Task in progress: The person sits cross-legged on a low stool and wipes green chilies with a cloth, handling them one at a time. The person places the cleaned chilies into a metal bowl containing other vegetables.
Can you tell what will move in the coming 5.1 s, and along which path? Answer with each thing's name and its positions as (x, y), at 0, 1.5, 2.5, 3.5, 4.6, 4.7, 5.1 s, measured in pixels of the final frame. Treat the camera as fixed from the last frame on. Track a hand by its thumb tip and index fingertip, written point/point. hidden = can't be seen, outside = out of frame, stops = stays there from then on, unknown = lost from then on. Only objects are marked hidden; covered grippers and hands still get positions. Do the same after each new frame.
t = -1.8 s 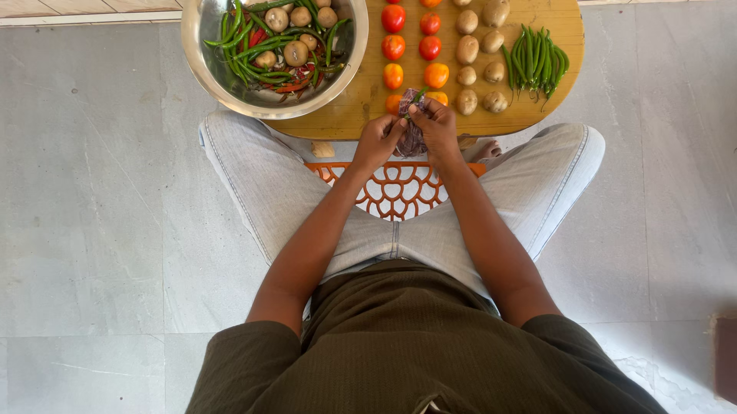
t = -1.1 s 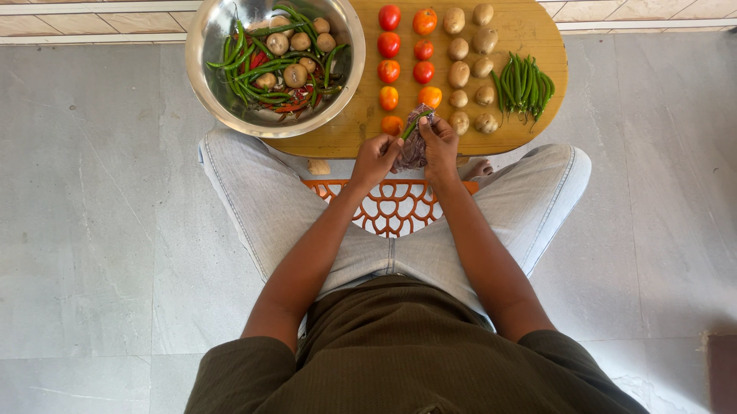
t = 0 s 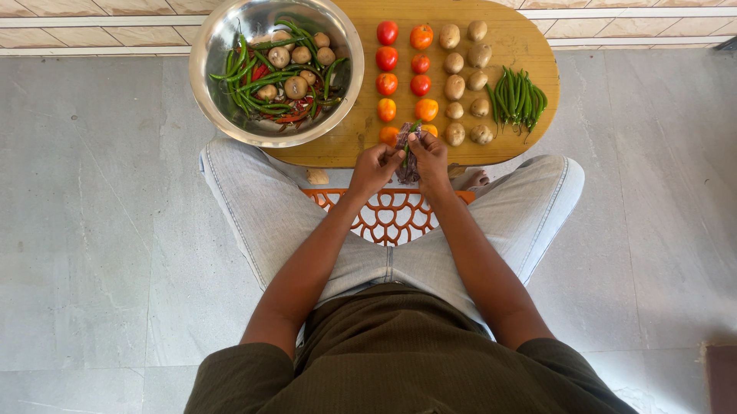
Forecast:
curved green chili: (412, 133) (398, 126) (409, 134) (403, 136) (397, 134) (398, 132) (387, 123)
left hand: (404, 153)/(399, 161) (383, 137)/(379, 135) (393, 145)/(392, 159) (396, 153)/(393, 159) (392, 147)/(389, 157) (390, 146)/(390, 156) (381, 139)/(385, 145)
right hand: (411, 134)/(406, 135) (416, 134)/(398, 128) (396, 140)/(394, 142) (407, 135)/(402, 134) (395, 141)/(390, 147) (397, 138)/(392, 143) (403, 139)/(393, 141)

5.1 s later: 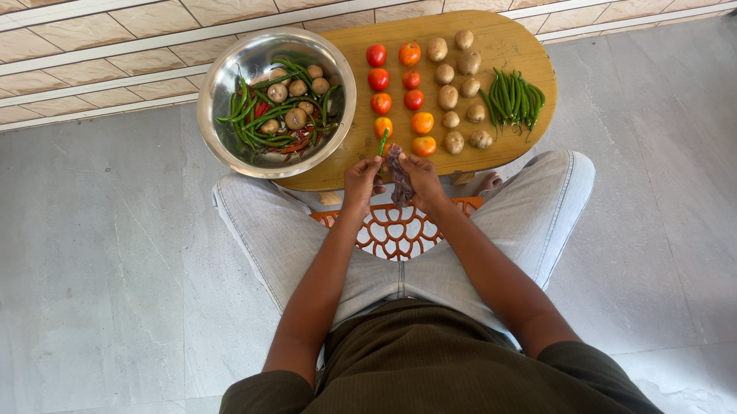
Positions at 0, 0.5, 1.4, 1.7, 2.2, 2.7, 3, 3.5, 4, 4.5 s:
purple patterned cloth: (400, 175) (404, 169) (404, 172) (401, 174) (401, 176) (400, 173) (407, 166) (401, 172) (394, 190) (415, 163)
curved green chili: (383, 143) (398, 153) (399, 154) (401, 149) (401, 148) (400, 146) (401, 152) (400, 147) (381, 168) (381, 155)
left hand: (379, 158)/(385, 163) (394, 167)/(396, 176) (397, 168)/(398, 179) (396, 167)/(397, 179) (393, 165)/(396, 177) (393, 165)/(396, 177) (394, 167)/(396, 178) (397, 168)/(396, 176) (379, 157)/(376, 157) (363, 152)/(362, 155)
right hand: (401, 155)/(392, 159) (406, 147)/(402, 149) (405, 146)/(398, 151) (396, 153)/(392, 156) (394, 154)/(391, 160) (395, 153)/(391, 157) (412, 141)/(404, 146) (401, 149)/(394, 153) (385, 172)/(385, 176) (416, 149)/(414, 145)

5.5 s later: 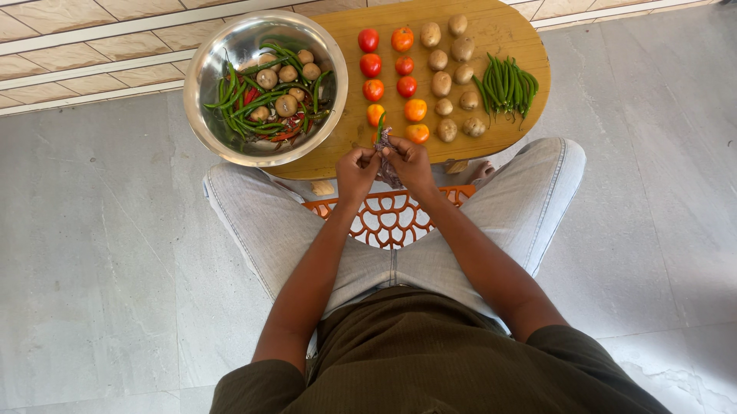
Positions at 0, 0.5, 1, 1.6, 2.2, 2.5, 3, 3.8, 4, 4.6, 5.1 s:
purple patterned cloth: (387, 163) (394, 161) (397, 160) (395, 163) (398, 159) (399, 159) (384, 175) hidden hidden hidden (539, 104)
curved green chili: (381, 128) (393, 141) (394, 142) (390, 141) (394, 146) (396, 142) (358, 126) (533, 84) stops
left hand: (380, 153)/(380, 154) (388, 159)/(388, 163) (388, 160)/(388, 163) (386, 157)/(386, 161) (391, 161)/(389, 164) (391, 161)/(390, 166) (369, 147)/(369, 147) (367, 141)/(372, 144) (367, 141)/(371, 145) (369, 142)/(374, 147) (350, 133)/(351, 138)
right hand: (384, 149)/(381, 139) (394, 139)/(395, 134) (398, 133)/(396, 131) (392, 143)/(388, 138) (398, 137)/(393, 134) (405, 133)/(401, 128) (374, 148)/(371, 152) (535, 98)/(534, 108) (537, 96)/(534, 111) (528, 100)/(530, 106) (542, 98)/(564, 80)

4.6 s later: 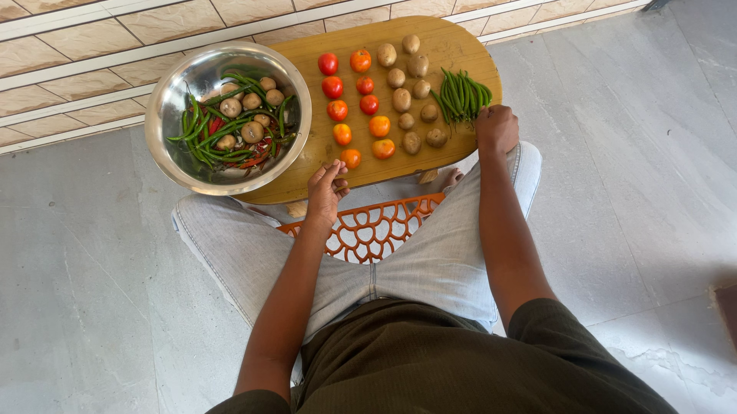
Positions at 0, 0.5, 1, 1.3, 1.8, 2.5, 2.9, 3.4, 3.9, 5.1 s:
purple patterned cloth: hidden (495, 112) (357, 205) (355, 226) (362, 226) (361, 225) (363, 188) (370, 193) (376, 183) (360, 198)
long green chili: hidden hidden hidden hidden hidden hidden (235, 118) (354, 180) (361, 169) (360, 157)
left hand: (337, 162)/(342, 166) (318, 155)/(319, 159) (236, 139)/(234, 142) (252, 140)/(243, 140) (204, 145)/(196, 130) (212, 133)/(203, 131) (238, 121)/(226, 125) (361, 187)/(354, 179) (354, 186)/(356, 185) (351, 184)/(351, 188)
right hand: (484, 110)/(487, 115) (496, 107)/(514, 90) (366, 213)/(358, 178) (361, 232)/(354, 223) (366, 231)/(360, 221) (366, 227)/(361, 219) (362, 197)/(358, 184) (366, 164)/(365, 163) (371, 161)/(373, 152) (356, 174)/(351, 170)

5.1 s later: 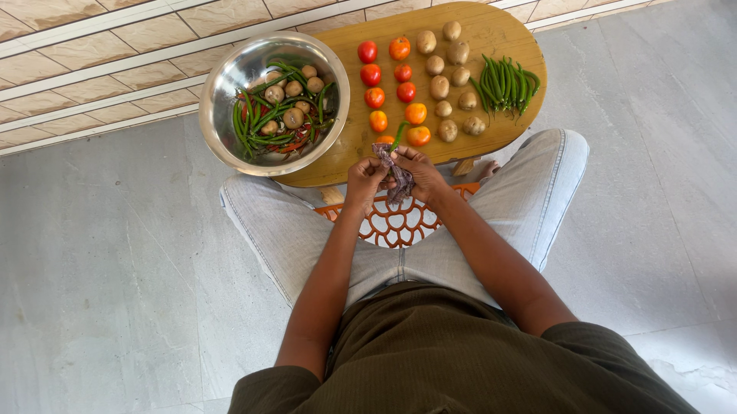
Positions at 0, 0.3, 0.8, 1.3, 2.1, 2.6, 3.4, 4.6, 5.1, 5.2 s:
purple patterned cloth: (396, 176) (399, 177) (400, 175) (400, 178) (404, 166) (402, 166) (403, 172) (402, 159) stops
long green chili: (398, 136) (398, 135) (402, 136) (403, 137) (415, 134) (413, 133) (410, 133) stops
left hand: (388, 162)/(388, 166) (387, 163)/(390, 165) (391, 165)/(394, 165) (391, 167)/(394, 165) (396, 165)/(399, 168) stops
right hand: (394, 153)/(388, 149) (395, 155)/(391, 155) (396, 154)/(391, 155) (396, 154)/(392, 154) (405, 145)/(404, 148) (404, 146)/(401, 150) (398, 154)/(395, 154) (403, 145)/(406, 152) (404, 144)/(399, 147) (408, 141)/(402, 145)

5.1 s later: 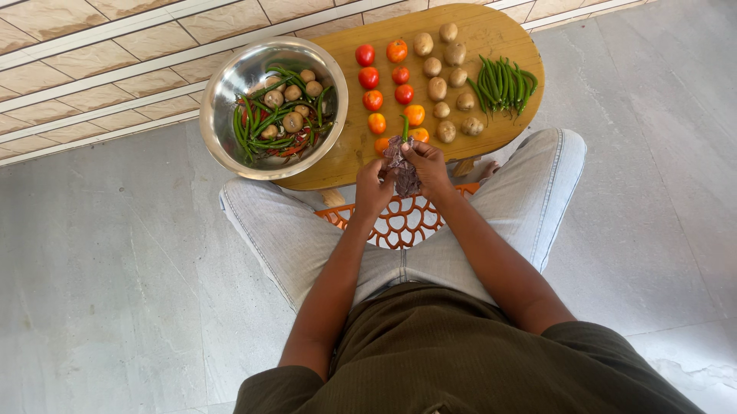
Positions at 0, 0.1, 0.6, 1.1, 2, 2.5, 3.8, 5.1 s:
purple patterned cloth: (402, 168) (404, 164) (405, 162) (408, 161) (404, 170) (406, 168) (414, 160) (439, 138)
long green chili: (405, 130) (408, 130) (424, 131) (422, 130) (403, 138) (403, 131) (415, 145) (404, 145)
left hand: (395, 170)/(394, 165) (397, 169)/(396, 166) (401, 169)/(402, 175) (400, 166)/(406, 171) (398, 163)/(407, 175) (399, 165)/(405, 179) (403, 167)/(402, 183) (396, 164)/(403, 174)
right hand: (404, 144)/(399, 148) (408, 141)/(402, 145) (407, 142)/(402, 141) (409, 142)/(407, 148) (401, 151)/(399, 153) (403, 150)/(401, 152) (420, 136)/(414, 145) (444, 125)/(439, 135)

